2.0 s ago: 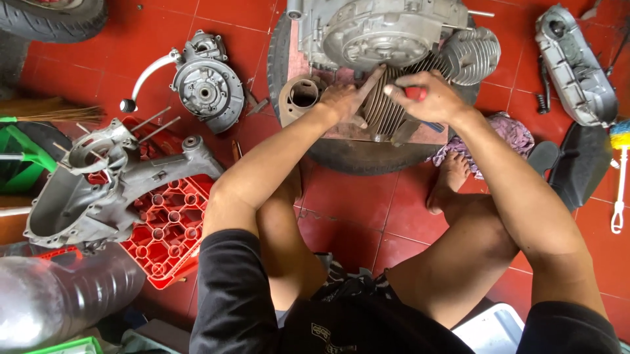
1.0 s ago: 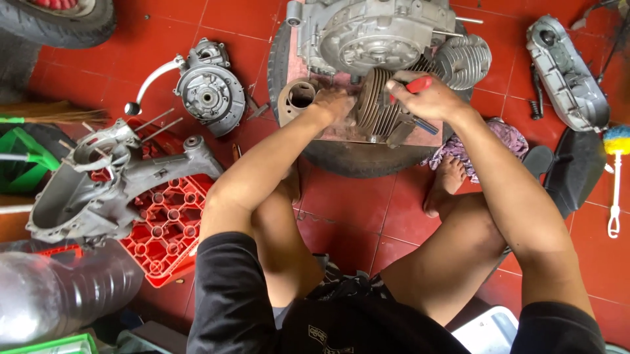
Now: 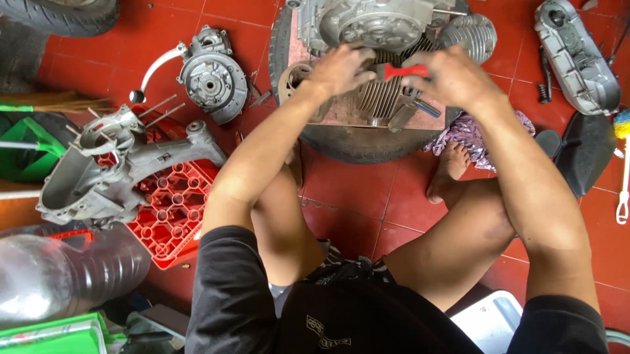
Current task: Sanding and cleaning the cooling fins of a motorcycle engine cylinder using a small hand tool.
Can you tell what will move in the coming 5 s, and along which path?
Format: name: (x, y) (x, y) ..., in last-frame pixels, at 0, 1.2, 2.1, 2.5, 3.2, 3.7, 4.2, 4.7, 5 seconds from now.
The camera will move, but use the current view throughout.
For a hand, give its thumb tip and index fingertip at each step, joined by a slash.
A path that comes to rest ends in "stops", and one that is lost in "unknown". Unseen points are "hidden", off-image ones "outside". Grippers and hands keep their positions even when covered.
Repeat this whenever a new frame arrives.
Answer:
red-handled brush: (400, 72) (401, 96) (412, 63) (407, 66) (396, 97) (408, 72) stops
left hand: (372, 77)/(372, 58) (348, 107)/(354, 90) (347, 107)/(352, 90) (346, 107)/(351, 90) (351, 107)/(351, 95) (367, 97)/(376, 59) (355, 93)/(362, 74) (344, 107)/(345, 93) (343, 110)/(343, 95)
right hand: (413, 82)/(412, 64) (416, 85)/(408, 83) (425, 65)/(422, 61) (420, 68)/(418, 65) (411, 89)/(406, 88) (408, 75)/(407, 71) (397, 66)/(400, 77) (391, 70)/(396, 77) (392, 67)/(394, 81)

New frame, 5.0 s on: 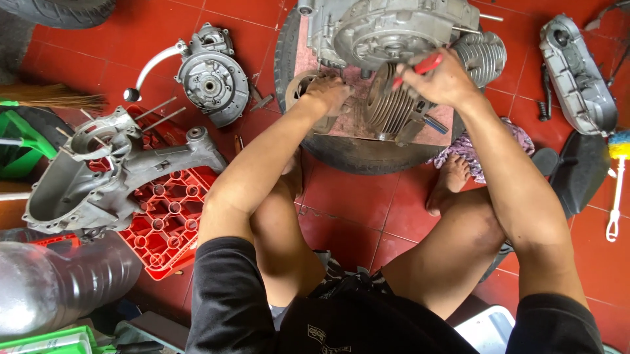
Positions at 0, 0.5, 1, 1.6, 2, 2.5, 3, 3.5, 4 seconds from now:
red-handled brush: (413, 72) (413, 79) (413, 83) (422, 56) (416, 73) (420, 71) (415, 82) (407, 106) (396, 127)
right hand: (400, 71)/(401, 85) (399, 78)/(400, 90) (399, 83)/(399, 95) (413, 61)/(405, 75) (409, 71)/(401, 85) (411, 69)/(403, 84) (405, 89)/(397, 92) (395, 108)/(385, 102) (385, 125)/(391, 130)

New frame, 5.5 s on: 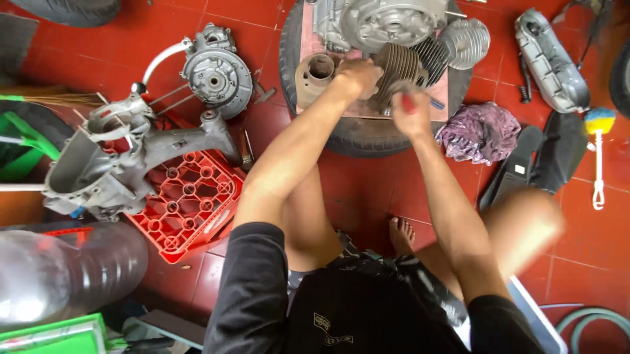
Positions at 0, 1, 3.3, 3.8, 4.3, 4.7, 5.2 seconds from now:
red-handled brush: (407, 101) (406, 114) (402, 123) (411, 100) (406, 116) (401, 110) (395, 122)
left hand: (368, 89)/(366, 82) (368, 124)/(362, 95) (375, 136)/(360, 106) (374, 136)/(359, 106) (373, 136)/(361, 105) (372, 136)/(360, 107) (370, 139)/(360, 109)
right hand: (398, 97)/(391, 91) (404, 108)/(399, 101) (397, 106)/(406, 105) (398, 104)/(422, 85) (397, 105)/(393, 109) (394, 103)/(388, 101) (386, 116)/(381, 114)

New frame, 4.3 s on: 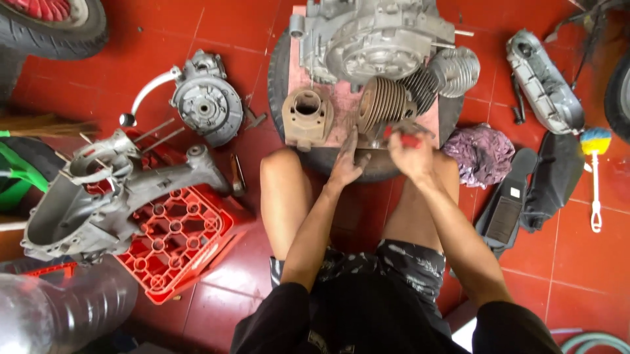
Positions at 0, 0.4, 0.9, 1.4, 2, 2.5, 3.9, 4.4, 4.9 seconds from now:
red-handled brush: (400, 138) (394, 133) (389, 145) (385, 151) (379, 151) (374, 146) (367, 160) (387, 149) (401, 141)
left hand: (369, 155)/(355, 125) (368, 155)/(354, 126) (365, 158)/(355, 128) (364, 160)/(355, 128) (362, 160)/(354, 126) (358, 160)/(354, 129) (354, 155)/(355, 125) stops
right hand: (391, 127)/(387, 131) (388, 126)/(381, 124) (380, 139)/(375, 137) (379, 142)/(375, 139) (370, 145)/(370, 145) (364, 146)/(366, 142) (363, 151)/(358, 152) (382, 139)/(376, 141) (391, 133)/(382, 135)

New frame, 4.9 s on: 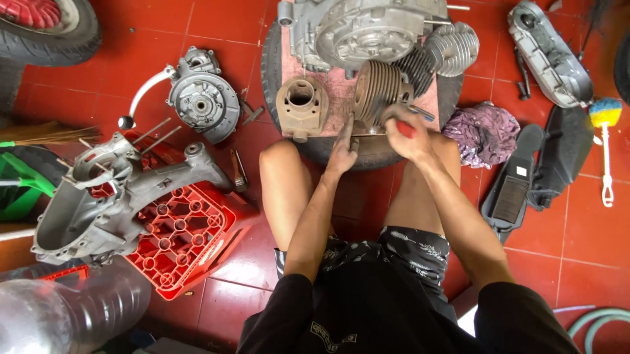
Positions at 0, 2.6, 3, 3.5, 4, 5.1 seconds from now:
red-handled brush: (401, 126) (399, 120) (407, 119) (410, 106) (402, 121) (420, 100)
right hand: (390, 118)/(381, 121) (392, 109)/(383, 114) (396, 110)/(388, 117) (397, 110)/(388, 117) (387, 118)/(384, 126) (402, 102)/(392, 107)

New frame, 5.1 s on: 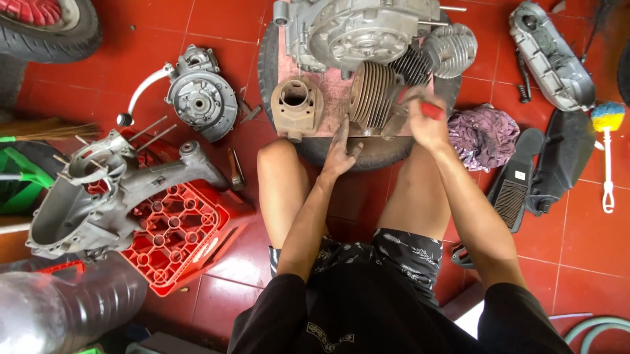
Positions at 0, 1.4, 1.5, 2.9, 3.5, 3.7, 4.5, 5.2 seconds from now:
red-handled brush: (419, 104) (391, 144) (399, 137) (396, 114) (374, 137) (375, 138) (375, 137) (370, 137)
right hand: (401, 106)/(391, 110) (405, 128)/(391, 123) (404, 128)/(398, 121) (373, 112)/(378, 117) (369, 130)/(364, 134) (366, 131)/(361, 132) (366, 128)/(361, 129) (360, 128)/(356, 131)

